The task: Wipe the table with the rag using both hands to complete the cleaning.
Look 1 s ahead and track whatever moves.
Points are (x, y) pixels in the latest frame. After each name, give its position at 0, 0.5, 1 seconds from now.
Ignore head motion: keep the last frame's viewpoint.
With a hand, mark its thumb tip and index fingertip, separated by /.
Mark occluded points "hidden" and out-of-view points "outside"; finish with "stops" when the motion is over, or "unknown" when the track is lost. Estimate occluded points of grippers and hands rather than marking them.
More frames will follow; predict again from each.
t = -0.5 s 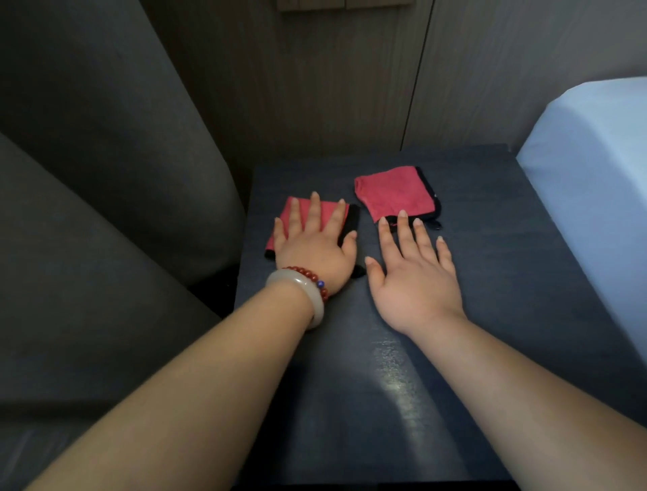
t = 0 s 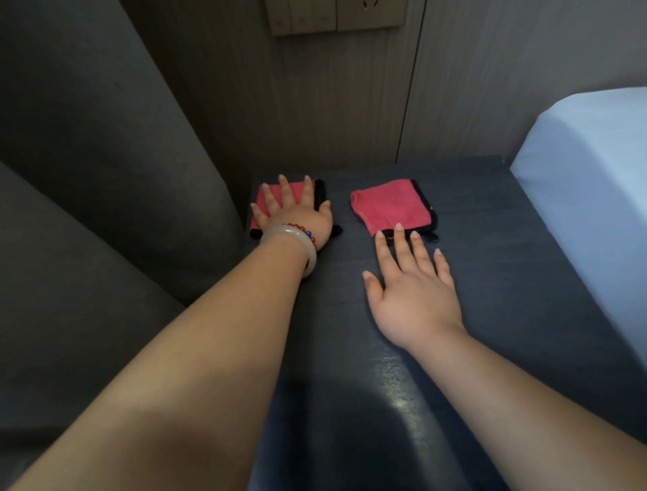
folded pink rag with black trim: (393, 209) (392, 208) (372, 200)
left hand: (325, 201)/(305, 175) (323, 212)/(314, 184) (325, 207)/(317, 180)
right hand: (370, 268)/(382, 226) (371, 252)/(376, 215) (338, 192)/(342, 170)

